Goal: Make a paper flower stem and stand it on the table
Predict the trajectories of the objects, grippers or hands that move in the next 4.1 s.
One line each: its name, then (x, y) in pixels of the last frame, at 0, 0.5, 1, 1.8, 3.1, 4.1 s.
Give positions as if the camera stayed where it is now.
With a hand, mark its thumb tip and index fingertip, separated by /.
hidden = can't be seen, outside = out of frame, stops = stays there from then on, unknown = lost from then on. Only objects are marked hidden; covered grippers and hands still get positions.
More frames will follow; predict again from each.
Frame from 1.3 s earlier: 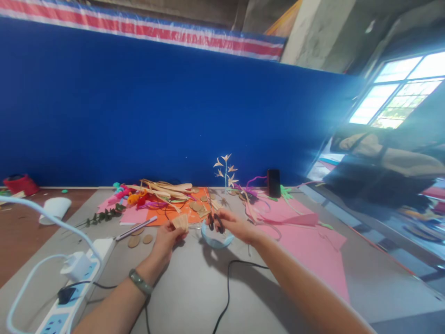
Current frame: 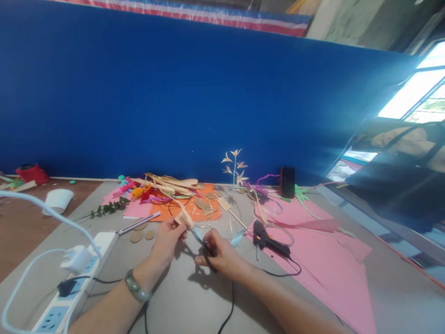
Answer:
black-handled scissors: (203, 245) (205, 247) (205, 247) (206, 246) (207, 246) (213, 236)
beige corn husk piece: (184, 219) (187, 221) (188, 222) (187, 224) (193, 231) (200, 236)
left hand: (190, 223)/(186, 225) (194, 225)/(189, 227) (194, 227)/(189, 230) (194, 227)/(190, 229) (197, 234)/(194, 238) (205, 241)/(203, 237)
right hand: (196, 261)/(206, 244) (197, 259)/(207, 243) (197, 258)/(206, 243) (198, 257)/(208, 241) (198, 257)/(210, 245) (205, 241)/(215, 230)

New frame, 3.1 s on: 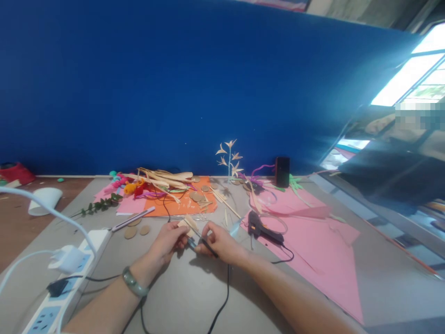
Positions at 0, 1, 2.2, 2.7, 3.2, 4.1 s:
black-handled scissors: (202, 238) (208, 228) (212, 224) (201, 237) stops
beige corn husk piece: (188, 225) (195, 229) (195, 228) (178, 215) (181, 217) (182, 218)
left hand: (192, 228)/(189, 232) (199, 234)/(198, 230) (199, 232)/(195, 232) (182, 215)/(175, 218) (186, 217)/(179, 221) (188, 220)/(182, 223)
right hand: (193, 250)/(205, 237) (200, 234)/(210, 223) (202, 231)/(214, 221) (191, 249)/(202, 232) stops

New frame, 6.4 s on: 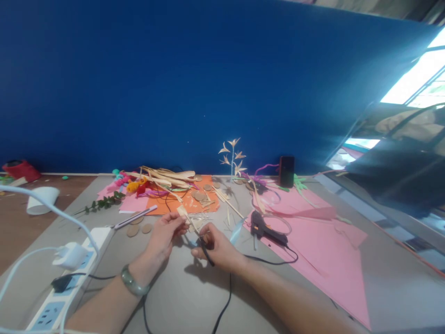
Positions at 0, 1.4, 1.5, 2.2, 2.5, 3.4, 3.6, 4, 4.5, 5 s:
beige corn husk piece: (183, 214) (185, 218) (184, 217) (188, 220) (188, 222) (181, 214) (182, 215) (185, 217) stops
left hand: (186, 217)/(181, 217) (190, 221)/(184, 221) (189, 220)/(184, 221) (192, 223)/(186, 223) (191, 224)/(186, 224) (182, 214)/(180, 217) (184, 216)/(182, 219) (188, 218)/(185, 219) stops

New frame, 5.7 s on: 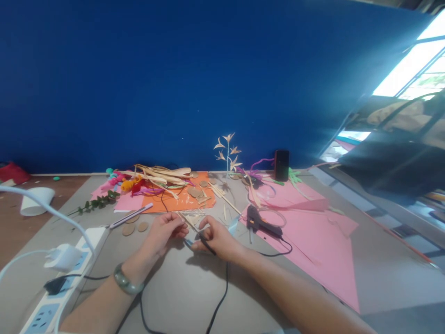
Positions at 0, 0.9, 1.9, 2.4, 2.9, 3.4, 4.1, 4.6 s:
black-handled scissors: (200, 234) (200, 234) (199, 217) (191, 215) (203, 207) (203, 210) (199, 217) (202, 211)
beige corn husk piece: (181, 217) (181, 217) (167, 209) (169, 215) (164, 211) (178, 213) (178, 217) (180, 218)
left hand: (186, 219)/(182, 222) (186, 220)/(181, 223) (172, 212)/(168, 207) (168, 220)/(173, 217) (174, 216)/(172, 217) (183, 217)/(183, 214) (191, 220)/(182, 228) (189, 225)/(182, 229)
right hand: (191, 246)/(203, 230) (191, 246)/(202, 231) (202, 227)/(202, 216) (196, 225)/(195, 214) (200, 219)/(206, 207) (195, 220)/(204, 209) (191, 227)/(200, 213) (194, 223)/(203, 212)

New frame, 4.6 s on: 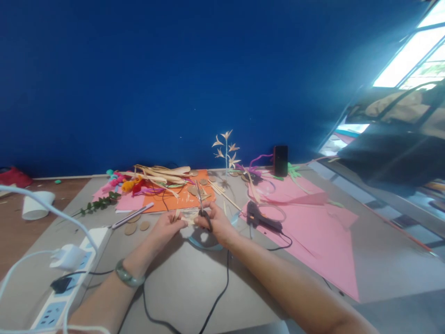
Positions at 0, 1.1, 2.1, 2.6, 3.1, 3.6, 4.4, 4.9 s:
black-handled scissors: (202, 209) (205, 208) (192, 228) (201, 211) (203, 209) (199, 215) (202, 211) (197, 220)
beige corn husk piece: (180, 216) (176, 216) (175, 215) (175, 215) (175, 214) (178, 217) (183, 223) (167, 210)
left hand: (189, 223)/(183, 227) (192, 218)/(183, 225) (191, 222)/(187, 226) (191, 217)/(187, 221) (188, 214)/(184, 221) (193, 224)/(185, 228) (197, 229)/(192, 234) (181, 208)/(178, 215)
right hand: (194, 220)/(203, 209) (195, 218)/(204, 206) (201, 228)/(195, 223) (192, 221)/(202, 209) (194, 221)/(202, 210) (191, 228)/(198, 211) (194, 221)/(201, 208) (187, 228)/(196, 215)

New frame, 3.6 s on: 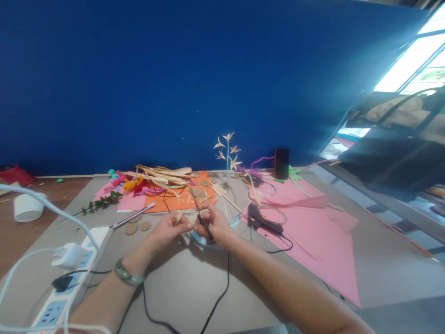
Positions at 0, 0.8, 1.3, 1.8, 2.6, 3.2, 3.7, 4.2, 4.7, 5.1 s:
black-handled scissors: (200, 216) (203, 212) (198, 221) (198, 221) (213, 203) (213, 204) (213, 203) (205, 209) (203, 212) (202, 214)
beige corn husk piece: (179, 217) (184, 224) (169, 210) (171, 211) (184, 223) (184, 220) (182, 223) (179, 221) (184, 223) (169, 212)
left hand: (194, 225)/(186, 229) (199, 230)/(193, 234) (183, 209)/(180, 216) (185, 211)/(182, 216) (184, 217)/(195, 213) (189, 218)/(193, 210) (181, 213)/(192, 210) (194, 222)/(192, 219) (196, 225)/(193, 222) (184, 211)/(181, 214)
right hand: (193, 229)/(199, 212) (195, 222)/(202, 209) (188, 229)/(197, 216) (188, 229)/(198, 215) (203, 210)/(211, 203) (203, 210)/(211, 202) (202, 210)/(211, 203) (195, 219)/(202, 210) (194, 221)/(197, 212) (191, 223)/(196, 212)

